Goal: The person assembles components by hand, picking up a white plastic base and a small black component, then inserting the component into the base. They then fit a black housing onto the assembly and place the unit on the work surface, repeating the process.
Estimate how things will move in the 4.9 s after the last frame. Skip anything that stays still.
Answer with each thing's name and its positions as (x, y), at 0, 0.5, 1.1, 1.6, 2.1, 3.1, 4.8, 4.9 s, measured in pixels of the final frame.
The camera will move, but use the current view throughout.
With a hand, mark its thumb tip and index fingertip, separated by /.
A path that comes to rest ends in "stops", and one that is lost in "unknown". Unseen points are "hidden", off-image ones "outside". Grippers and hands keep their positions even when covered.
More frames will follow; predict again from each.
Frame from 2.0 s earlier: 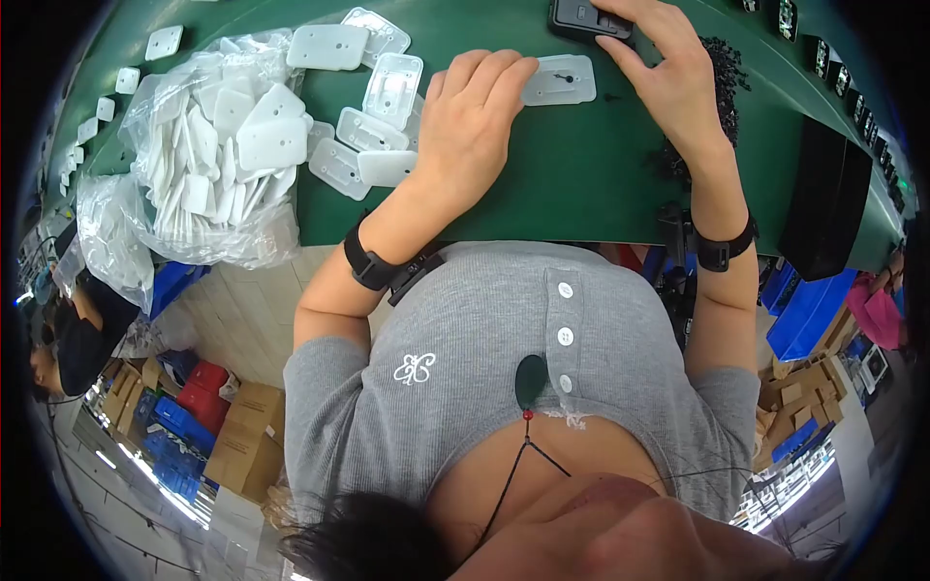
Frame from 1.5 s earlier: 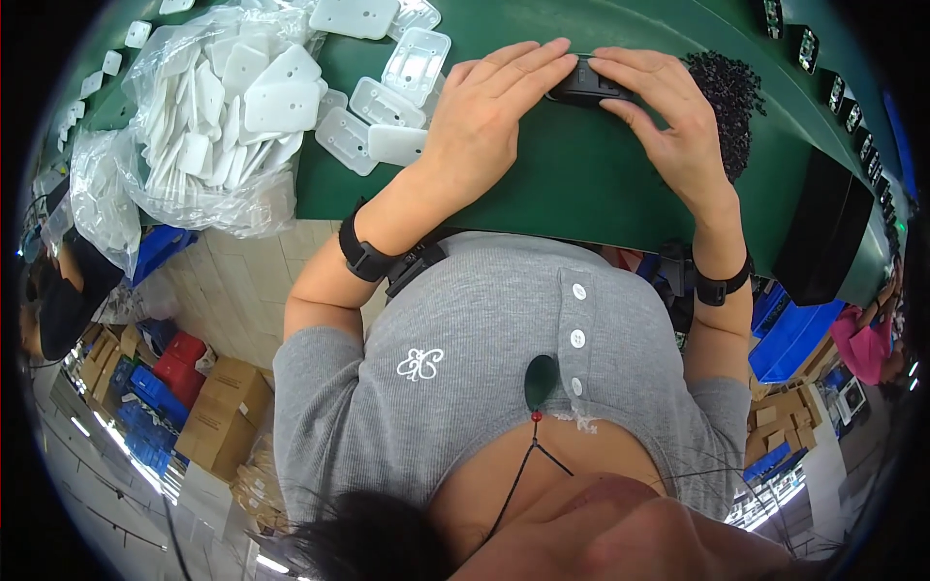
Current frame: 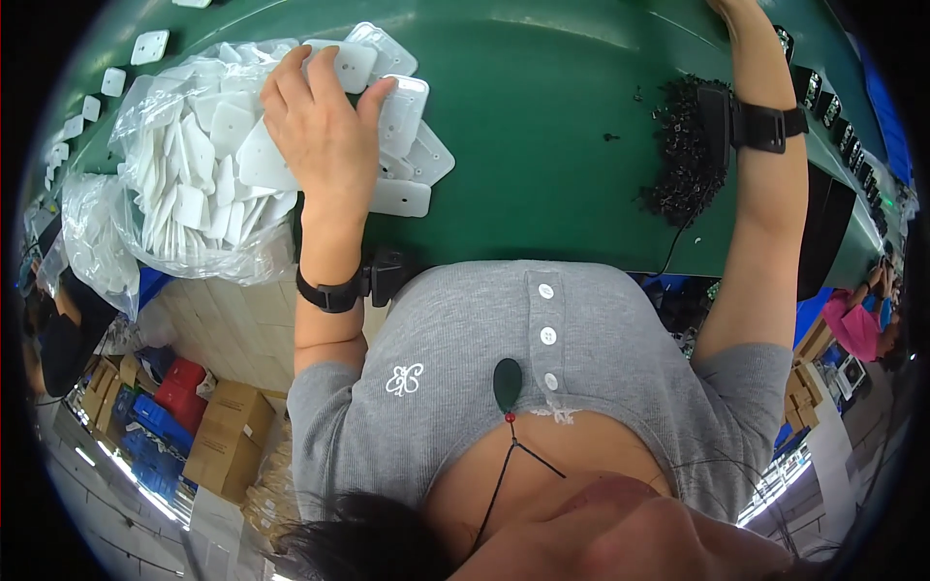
white plastic base: (340, 65) (306, 58) (557, 140) (554, 148) (558, 129) (574, 161) hidden hidden
small black pin: (610, 137) (610, 137) (598, 150) (554, 147) (546, 136) (558, 156) hidden hidden
left hand: (384, 81)/(333, 48) (305, 59)/(300, 42) (532, 147)/(554, 128) (538, 152)/(548, 132) (539, 144)/(540, 136) (526, 138)/(533, 135) (470, 115)/(506, 58) (470, 117)/(507, 60)
right hand: outside (663, 71)/(664, 50) (602, 153)/(604, 144) (563, 151)/(568, 143) (558, 144)/(574, 143) (567, 173)/(590, 156) (552, 102)/(531, 62) (549, 101)/(525, 61)

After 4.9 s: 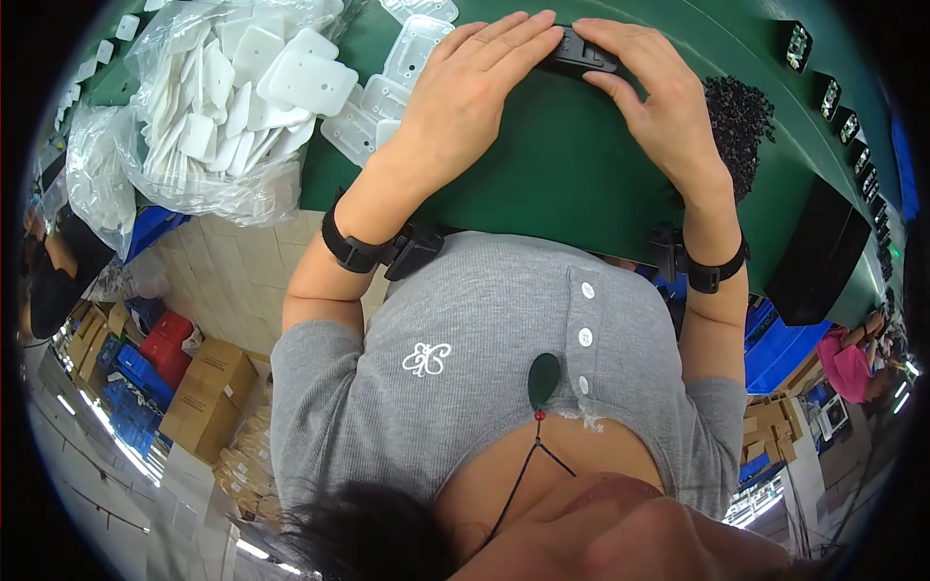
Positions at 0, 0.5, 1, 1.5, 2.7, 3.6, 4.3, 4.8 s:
black housing: (577, 52) (576, 52) (610, 5) hidden hidden hidden hidden hidden
white plastic base: (417, 7) (417, 7) (417, 7) (417, 7) outside (592, 102) (603, 84) (600, 82)
left hand: (514, 71)/(562, 21) (522, 74)/(563, 27) (591, 48)/(571, 26) (401, 9)/outside outside (593, 105)/(591, 97) (581, 98)/(582, 75) (585, 92)/(575, 93)
right hand: (596, 73)/(579, 27) (606, 76)/(593, 26) (630, 26)/outside outside (678, 79)/(691, 76) (615, 106)/(613, 103) (609, 100)/(623, 101) (596, 101)/(610, 102)

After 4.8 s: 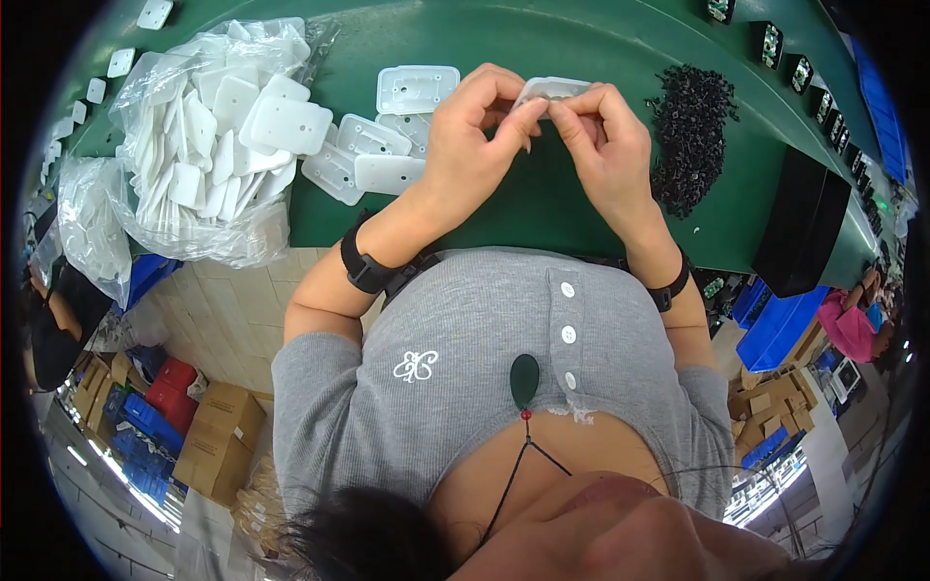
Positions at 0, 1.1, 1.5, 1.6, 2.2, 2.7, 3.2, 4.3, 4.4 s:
white plastic base: (555, 92) (532, 83) (540, 67) (536, 66) (548, 64) hidden hidden hidden hidden
black housing: hidden hidden (647, 23) (644, 23) (639, 36) (553, 61) (557, 62) hidden hidden
left hand: (541, 104)/(532, 106) (550, 60)/(520, 27) (539, 102)/(535, 31) (534, 94)/(543, 32) (519, 80)/(543, 39) (502, 71)/(533, 21) (513, 86)/(536, 44) (409, 84)/(388, 53) (409, 83)/(388, 55)
right hand: (554, 110)/(568, 109) outside (648, 27)/outside (655, 36)/(667, 1) (652, 56)/(660, 15) (577, 84)/(562, 37) (579, 80)/(557, 39) outside outside

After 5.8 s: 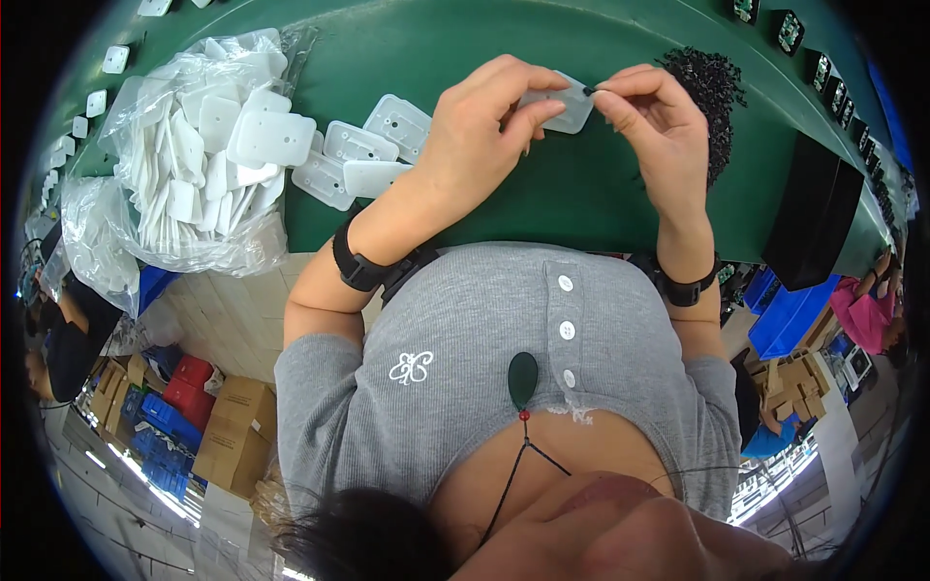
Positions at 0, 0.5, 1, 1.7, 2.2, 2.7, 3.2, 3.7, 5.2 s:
white plastic base: (557, 102) (553, 113) (566, 89) (563, 89) (570, 113) (477, 65) (485, 70) (509, 59) hidden
small black pin: (590, 92) (564, 101) (555, 93) (560, 96) (559, 108) (467, 53) (476, 60) (503, 50) hidden
black housing: hidden hidden hidden hidden hidden hidden hidden (694, 257) (538, 106)
left hand: (548, 100)/(559, 87) (544, 102)/(556, 89) (538, 101)/(538, 61) (543, 100)/(536, 81) (519, 83)/(527, 76) (458, 28)/(454, 14) (501, 83)/(479, 14) (497, 81)/(508, 24) (468, 108)/(523, 77)
right hand: (599, 102)/(603, 90) (573, 107)/(579, 98) (568, 106)/(576, 104) (572, 103)/(602, 76) (573, 129)/(600, 102) (751, 279)/(746, 279) (659, 202)/(690, 208) (709, 258)/(705, 256) (553, 124)/(541, 87)

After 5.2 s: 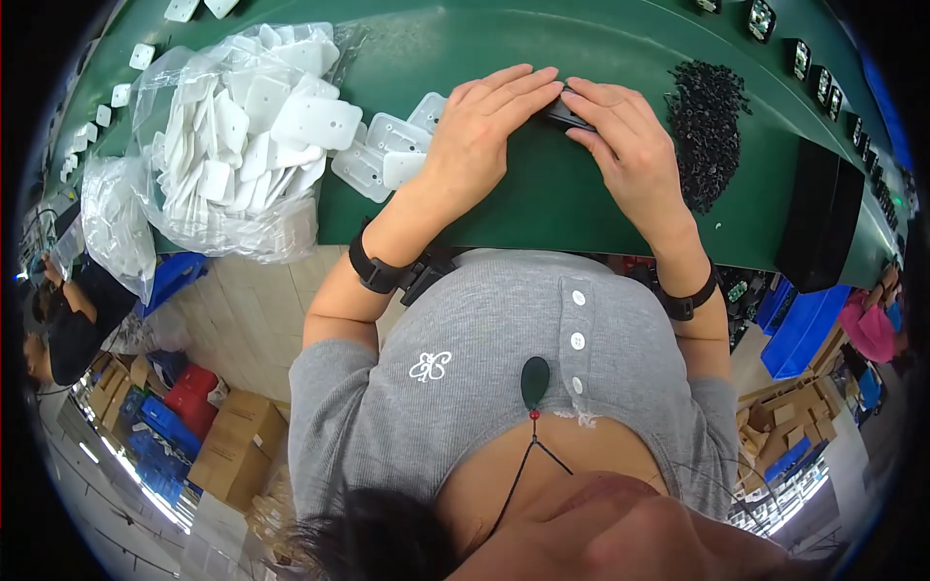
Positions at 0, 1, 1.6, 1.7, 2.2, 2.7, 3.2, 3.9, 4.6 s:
black housing: (567, 112) (618, 4) hidden hidden hidden hidden hidden hidden hidden
white plastic base: (318, 122) (318, 122) (336, 125) (335, 118) (457, 83) (563, 115) (581, 107) (590, 94) (592, 94)
small black pin: hidden hidden hidden hidden hidden (664, 92) (647, 97) (585, 98) (583, 102)
left hand: (503, 113)/(554, 85) (582, 77)/(571, 51) (363, 134)/(331, 94) (359, 135)/(331, 96) (431, 102)/(434, 85) (545, 121)/(547, 112) (569, 113)/(577, 91) (575, 109)/(579, 70) (573, 109)/(577, 101)
right hand: (580, 130)/(571, 94) (654, 19)/outside outside outside (711, 43)/(711, 30) (666, 101)/(677, 98) (656, 97)/(657, 98) (601, 106)/(609, 95) (589, 102)/(609, 108)

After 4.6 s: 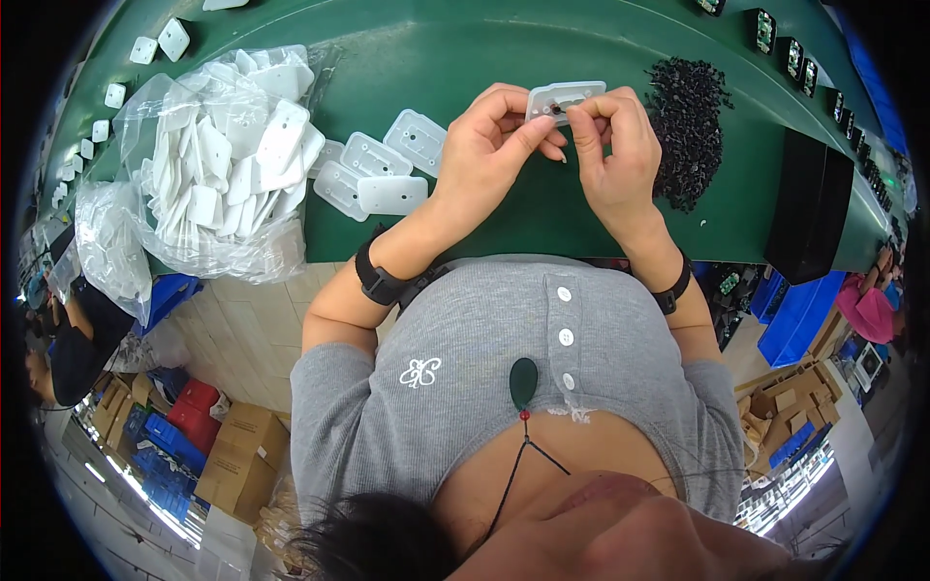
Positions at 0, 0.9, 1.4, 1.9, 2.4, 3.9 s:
white plastic base: (565, 102) (564, 126) (553, 105) (556, 116) (525, 95) (527, 98)
small black pin: (558, 109) (553, 108) (550, 108) (535, 103) (521, 98) hidden
left hand: (547, 117)/(551, 109) (546, 126)/(544, 126) (540, 114)/(539, 117) (540, 125)/(538, 125) (493, 76)/(496, 70) (504, 118)/(521, 66)
right hand: (563, 109)/(584, 113) (564, 135)/(578, 115) (555, 129)/(563, 110) (560, 128)/(573, 101) (563, 70)/(580, 42) (541, 97)/(540, 87)

